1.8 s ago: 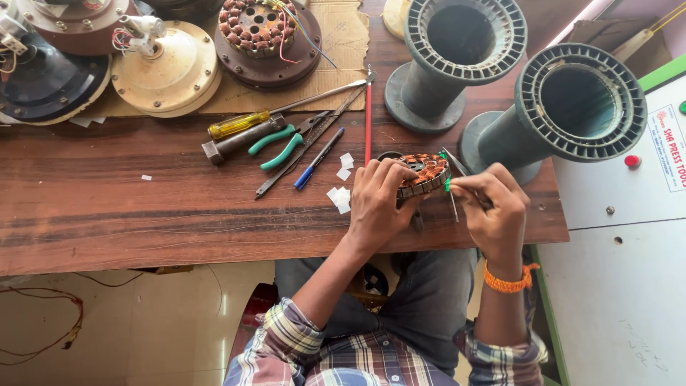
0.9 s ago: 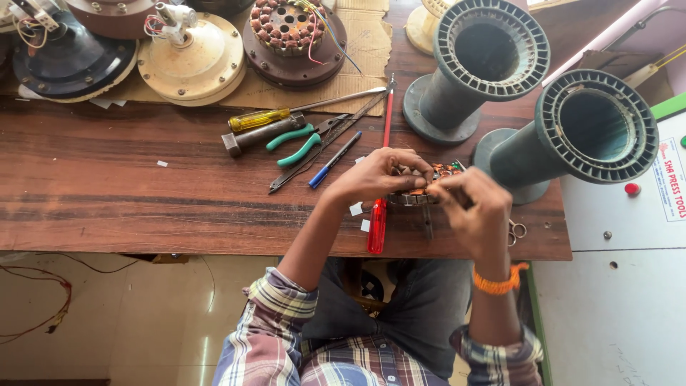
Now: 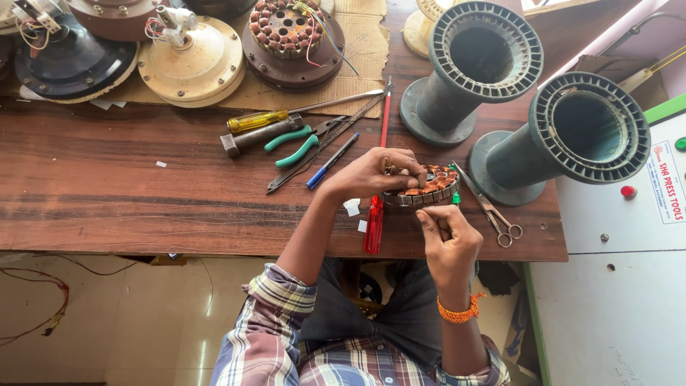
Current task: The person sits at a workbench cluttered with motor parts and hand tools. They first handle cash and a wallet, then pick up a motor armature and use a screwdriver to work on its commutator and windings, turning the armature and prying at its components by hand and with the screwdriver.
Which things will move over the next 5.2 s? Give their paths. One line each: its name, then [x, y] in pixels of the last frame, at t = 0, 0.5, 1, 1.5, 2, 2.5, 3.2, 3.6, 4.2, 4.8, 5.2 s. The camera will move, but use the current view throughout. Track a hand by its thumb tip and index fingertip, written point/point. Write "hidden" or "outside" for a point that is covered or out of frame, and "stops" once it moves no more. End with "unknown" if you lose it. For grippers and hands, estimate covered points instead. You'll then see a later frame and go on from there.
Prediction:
left hand: [418, 186]/[425, 179] [436, 204]/[435, 177] [438, 205]/[436, 178] [428, 177]/[432, 170] [424, 183]/[430, 174] [422, 189]/[428, 178] [417, 202]/[424, 175] [418, 203]/[417, 173] [418, 202]/[418, 175] [419, 200]/[421, 173] [415, 205]/[415, 180]
right hand: [421, 213]/[426, 214] [469, 210]/[471, 208] [440, 166]/[444, 161] [436, 159]/[440, 155] [432, 180]/[441, 176] [420, 216]/[425, 222] [419, 213]/[416, 211] [419, 215]/[419, 212] [419, 217]/[420, 214] [421, 218]/[422, 214] [444, 226]/[444, 221]

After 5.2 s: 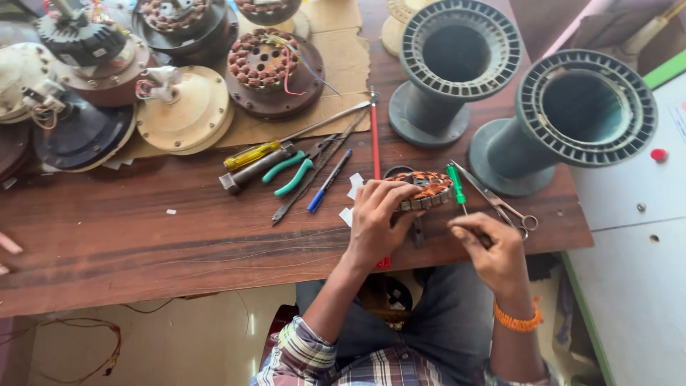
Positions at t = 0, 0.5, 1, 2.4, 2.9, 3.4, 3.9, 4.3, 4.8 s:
left hand: [420, 212]/[415, 188] [423, 210]/[417, 186] [431, 184]/[418, 171] [427, 211]/[413, 189] [430, 213]/[414, 188] [425, 182]/[428, 175] [410, 191]/[420, 183] [429, 216]/[417, 184] [433, 210]/[417, 186]
right hand: [455, 227]/[454, 222] [434, 184]/[434, 175] [429, 163]/[434, 157] [441, 204]/[445, 201] [420, 170]/[426, 164] [421, 168]/[435, 162] [417, 212]/[423, 208] [432, 222]/[433, 222] [456, 193]/[464, 194]

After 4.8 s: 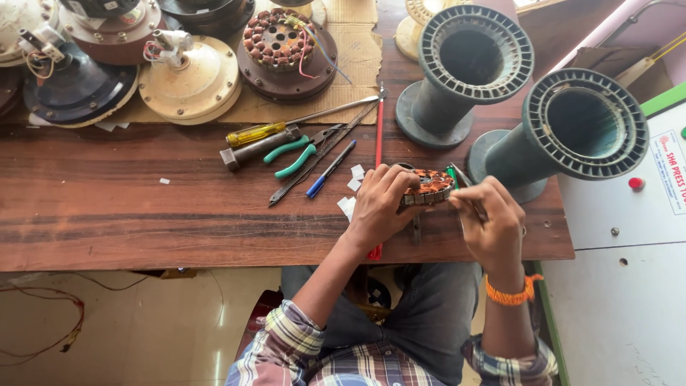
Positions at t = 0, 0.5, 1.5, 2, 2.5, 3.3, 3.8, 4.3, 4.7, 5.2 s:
left hand: [427, 208]/[416, 183] [437, 181]/[425, 167] [429, 218]/[420, 182] [425, 211]/[417, 183] [439, 202]/[416, 180] [413, 189]/[420, 185] [431, 218]/[433, 180] [425, 210]/[422, 185] [432, 187]/[422, 170] [413, 187]/[420, 186]
right hand: [453, 193]/[460, 194] [436, 162]/[442, 159] [426, 222]/[431, 230] [462, 195]/[470, 194] [433, 161]/[433, 156] [420, 212]/[425, 207] [434, 224]/[435, 225] [448, 189]/[453, 186] [432, 162]/[439, 158] [421, 204]/[429, 202]

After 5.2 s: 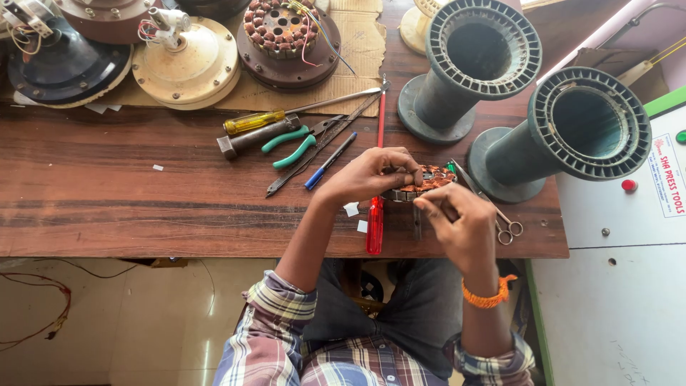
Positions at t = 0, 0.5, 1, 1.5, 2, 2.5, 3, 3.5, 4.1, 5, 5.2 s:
left hand: [412, 182]/[419, 180] [428, 217]/[422, 180] [424, 207]/[419, 182] [434, 204]/[422, 182] [424, 178]/[429, 174] [420, 185]/[425, 177] [432, 204]/[429, 181] [438, 204]/[428, 179] [416, 183]/[420, 182] [429, 206]/[426, 181] [426, 207]/[426, 182]
right hand: [420, 199]/[428, 197] [421, 221]/[423, 224] [466, 207]/[472, 203] [435, 160]/[437, 155] [431, 169]/[439, 166] [420, 214]/[424, 217] [464, 209]/[471, 207] [435, 165]/[441, 161] [424, 195]/[434, 192] [459, 206]/[465, 202] [455, 189]/[462, 185]

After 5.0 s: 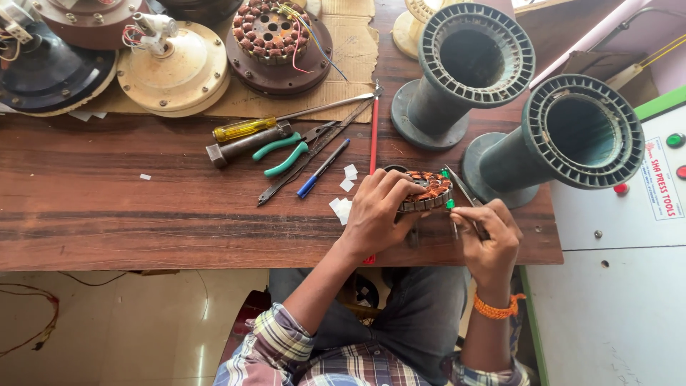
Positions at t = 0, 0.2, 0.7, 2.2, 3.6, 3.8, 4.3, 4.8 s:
left hand: [423, 213]/[419, 188] [420, 214]/[420, 189] [435, 188]/[419, 177] [421, 214]/[423, 189] [424, 221]/[411, 189] [425, 213]/[415, 188] [424, 211]/[415, 189] [429, 181]/[430, 166]
right hand: [453, 213]/[459, 209] [448, 196]/[455, 192] [437, 162]/[445, 158] [444, 191]/[448, 187] [425, 227]/[424, 226] [450, 222]/[452, 220] [439, 176]/[440, 171] [431, 162]/[438, 158]

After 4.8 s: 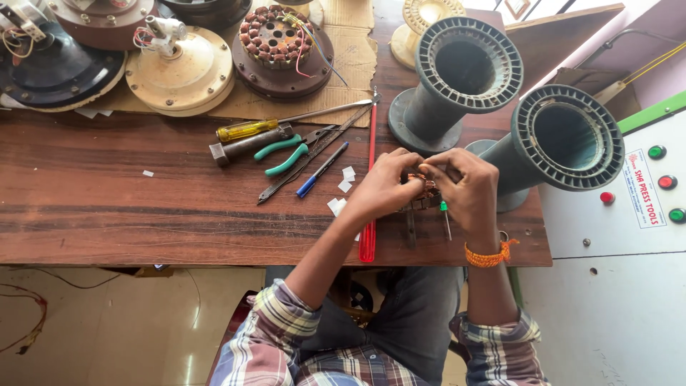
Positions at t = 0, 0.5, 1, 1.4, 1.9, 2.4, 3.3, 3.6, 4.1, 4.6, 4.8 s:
left hand: [423, 184]/[425, 170] [414, 209]/[414, 189] [420, 214]/[413, 188] [424, 215]/[415, 185] [420, 184]/[422, 179] [414, 200]/[415, 187] [421, 214]/[414, 191] [424, 184]/[416, 166] [410, 192]/[413, 188] [423, 213]/[416, 190] [421, 213]/[415, 191]
right hand: [426, 165]/[432, 161] [412, 221]/[418, 225] [452, 212]/[457, 212] [431, 184]/[434, 179] [423, 171]/[431, 166] [409, 223]/[415, 227] [428, 176]/[430, 168] [421, 168]/[428, 160] [416, 217]/[422, 217] [452, 218]/[457, 218] [446, 198]/[451, 197]

